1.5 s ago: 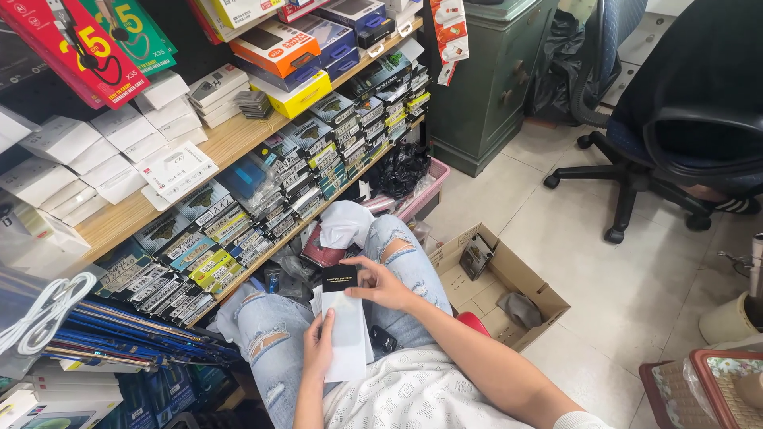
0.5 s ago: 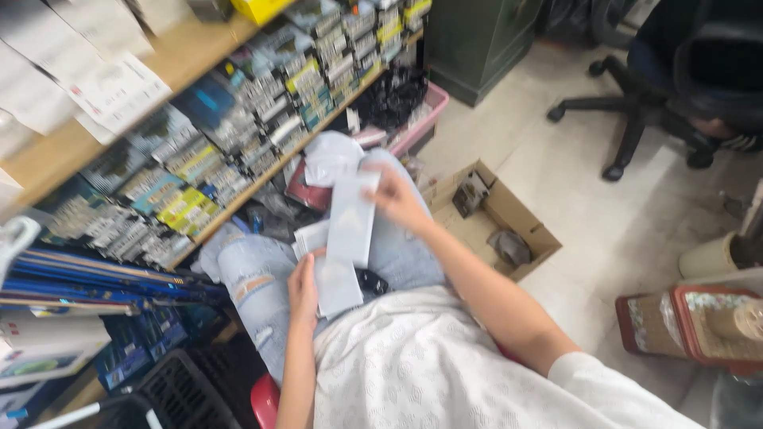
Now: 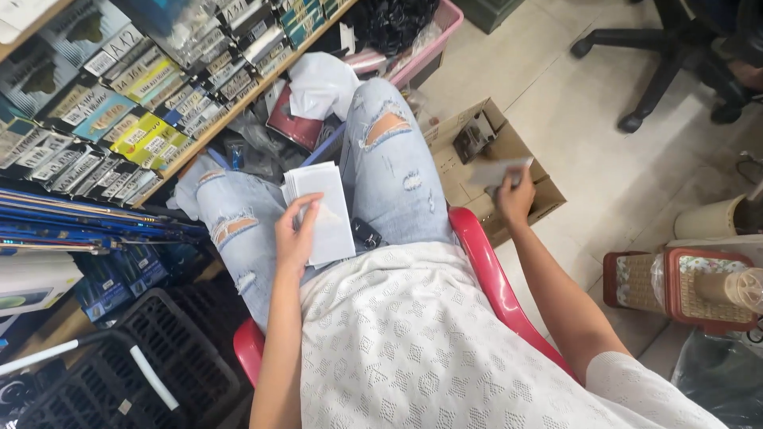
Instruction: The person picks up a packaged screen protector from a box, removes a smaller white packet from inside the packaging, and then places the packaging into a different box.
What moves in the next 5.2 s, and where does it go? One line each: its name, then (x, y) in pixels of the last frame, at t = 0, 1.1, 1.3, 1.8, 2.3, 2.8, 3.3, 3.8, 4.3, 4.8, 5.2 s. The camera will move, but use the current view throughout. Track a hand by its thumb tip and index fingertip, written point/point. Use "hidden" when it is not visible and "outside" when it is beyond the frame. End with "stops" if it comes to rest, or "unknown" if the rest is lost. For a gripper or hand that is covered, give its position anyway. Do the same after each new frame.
stack of white sleeved screen protectors: (320, 214) (316, 217) (313, 215) (305, 218) (308, 222) (307, 221) (312, 221) (316, 223) (309, 223) stops
black screen protector with gold logo: hidden hidden hidden (324, 214) (327, 208) (326, 213) (339, 178) (350, 119) (322, 163) (309, 165) (311, 164)
white paper sleeve: hidden hidden hidden (324, 214) (327, 208) (326, 213) (332, 212) (325, 206) (316, 210) stops
left hand: (316, 203)/(321, 195) (310, 207)/(316, 196) (304, 208)/(311, 194) (311, 207)/(300, 190) (317, 205)/(317, 197) (327, 210)/(326, 203) (334, 215)/(332, 209) (324, 207)/(323, 202) (313, 203)/(320, 199) (297, 203)/(306, 199) (301, 201)/(309, 196)
right hand: (510, 176)/(509, 168) (482, 228)/(483, 230) (463, 185)/(468, 182) (326, 166)/(328, 153) (328, 158)/(327, 160) (320, 182)/(325, 182) (349, 132)/(347, 137) (369, 105)/(377, 121) (328, 155)/(333, 149) (307, 205)/(289, 172) (311, 193)/(291, 176)

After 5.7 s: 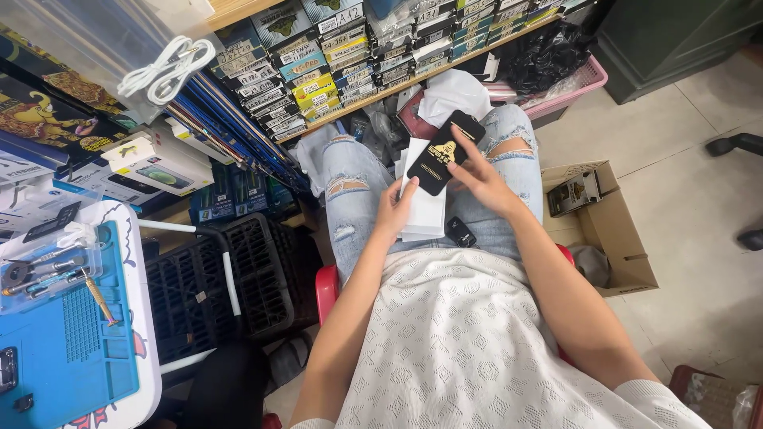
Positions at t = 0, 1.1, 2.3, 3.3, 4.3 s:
right hand: (447, 164)/(453, 123) (468, 144)/(488, 110) (467, 147)/(474, 117) (465, 146)/(476, 116) (467, 146)/(455, 130)

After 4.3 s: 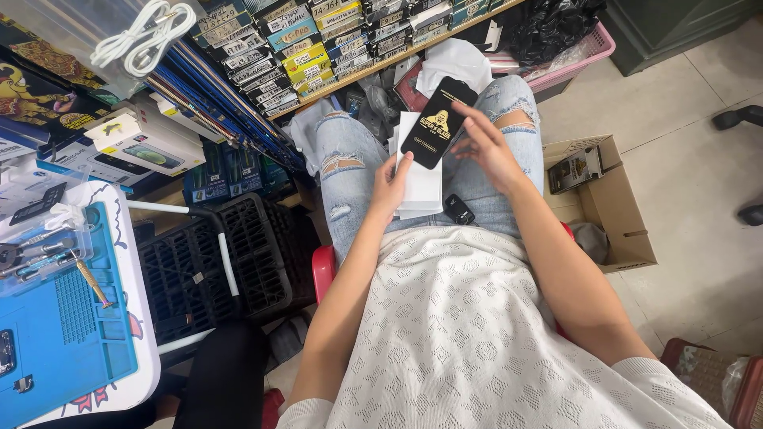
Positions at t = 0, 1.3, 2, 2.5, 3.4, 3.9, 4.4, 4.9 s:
black screen protector with gold logo: (439, 123) (450, 130) (440, 124) (447, 129) (440, 120) (451, 123) (457, 123) (471, 103)
white paper sleeve: (421, 163) (426, 168) (421, 164) (426, 165) (422, 161) (428, 163) (424, 177) (430, 182)
right hand: (467, 120)/(455, 103) (439, 149)/(424, 141) (424, 171)/(412, 139) (466, 121)/(474, 88) (470, 119)/(484, 85) (454, 132)/(451, 127) (464, 125)/(466, 112) (476, 115)/(482, 101)

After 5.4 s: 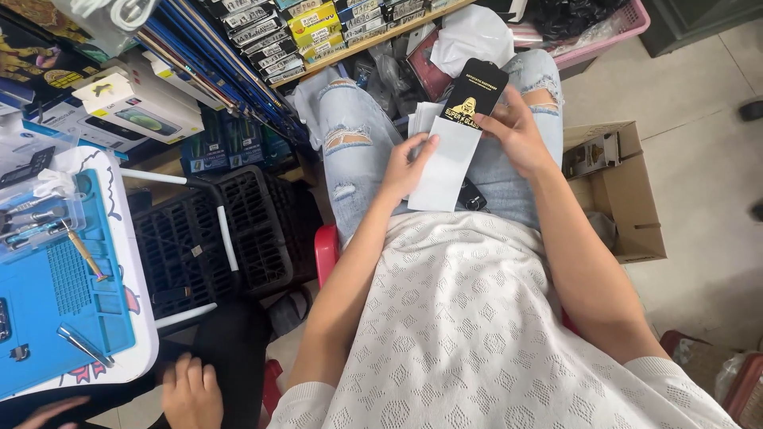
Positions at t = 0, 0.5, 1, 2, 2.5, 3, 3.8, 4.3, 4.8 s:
black screen protector with gold logo: (466, 107) (448, 130) (447, 154) hidden hidden hidden hidden hidden hidden
black screen protector with gold logo: hidden hidden hidden hidden hidden hidden (444, 149) (451, 149) (505, 85)
left hand: (438, 137)/(441, 139) (431, 135)/(437, 139) (416, 128)/(429, 131) (446, 149)/(452, 147) (440, 149)/(444, 146) (435, 144)/(433, 133) (445, 143)/(445, 142) (450, 145)/(448, 155) (446, 140)/(446, 153)
right hand: (470, 116)/(478, 81) (463, 130)/(468, 94) (469, 127)/(472, 118) (555, 236)/(558, 241) (564, 225)/(567, 227) (485, 90)/(485, 76) (480, 102)/(468, 110) (492, 96)/(486, 98) (532, 73)/(524, 79)

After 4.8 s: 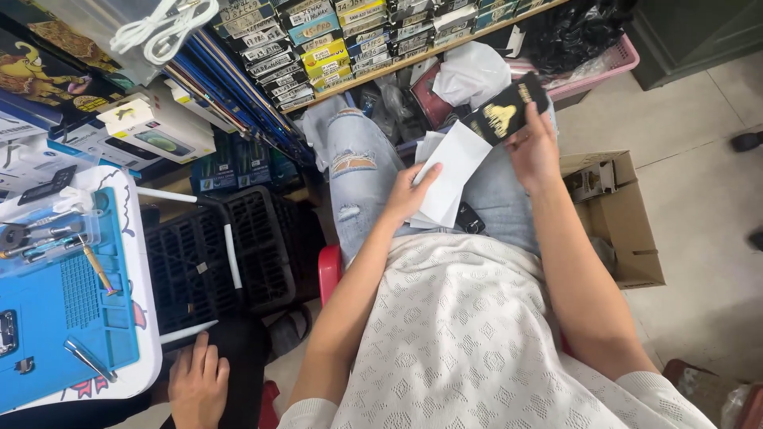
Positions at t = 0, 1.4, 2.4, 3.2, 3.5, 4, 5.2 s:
black screen protector with gold logo: (504, 114) (449, 123) (458, 128) stops
white paper sleeve: (448, 172) (430, 164) (437, 167) stops
left hand: (449, 164)/(449, 176) (420, 154)/(427, 154) (433, 154)/(438, 170) (435, 155)/(439, 174) (431, 163)/(438, 163) (434, 156)/(438, 170) (428, 160)/(436, 163)
right hand: (529, 104)/(522, 109) (451, 153)/(426, 147) (448, 145)/(433, 129) (453, 147)/(434, 137) (478, 123)/(489, 91) (448, 156)/(435, 137) (482, 124)/(497, 88)

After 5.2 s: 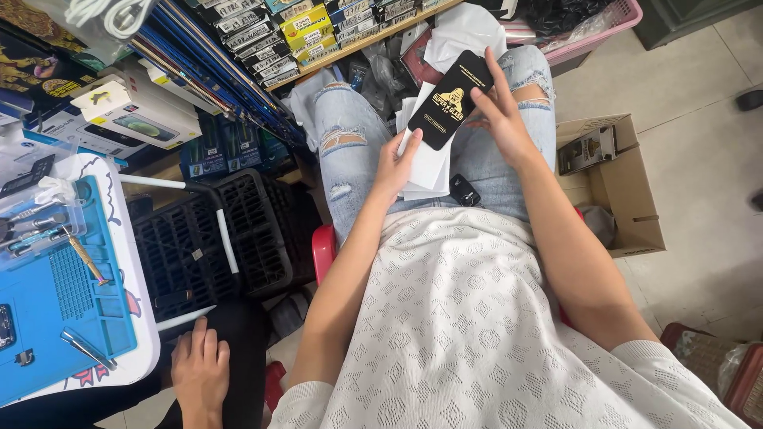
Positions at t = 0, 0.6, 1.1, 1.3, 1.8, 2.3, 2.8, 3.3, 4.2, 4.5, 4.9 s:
black screen protector with gold logo: (452, 100) (454, 101) (456, 100) (459, 97) (469, 91) (472, 79) (452, 101) (454, 102) (431, 154) (574, 96) (584, 197)
white paper sleeve: (429, 141) (429, 142) (431, 142) (433, 141) (427, 158) (430, 160) (432, 162) (433, 163) (431, 154) (574, 96) (584, 197)
left hand: (419, 132)/(428, 135) (421, 132)/(430, 132) (428, 130)/(434, 139) (434, 131)/(438, 135) (418, 130)/(427, 139) (424, 133)/(433, 137) (426, 136)/(434, 133) (428, 136)/(435, 131) (414, 125)/(428, 130) (435, 144)/(443, 143) (435, 146)/(444, 141)
right hand: (473, 90)/(488, 50) (442, 129)/(427, 107) (457, 105)/(459, 96) (460, 100)/(460, 99) (473, 98)/(475, 86) (476, 91)/(477, 75) (458, 113)/(458, 90) (456, 114)/(488, 56) (448, 128)/(448, 117) (615, 86)/(625, 70) (603, 204)/(608, 201)

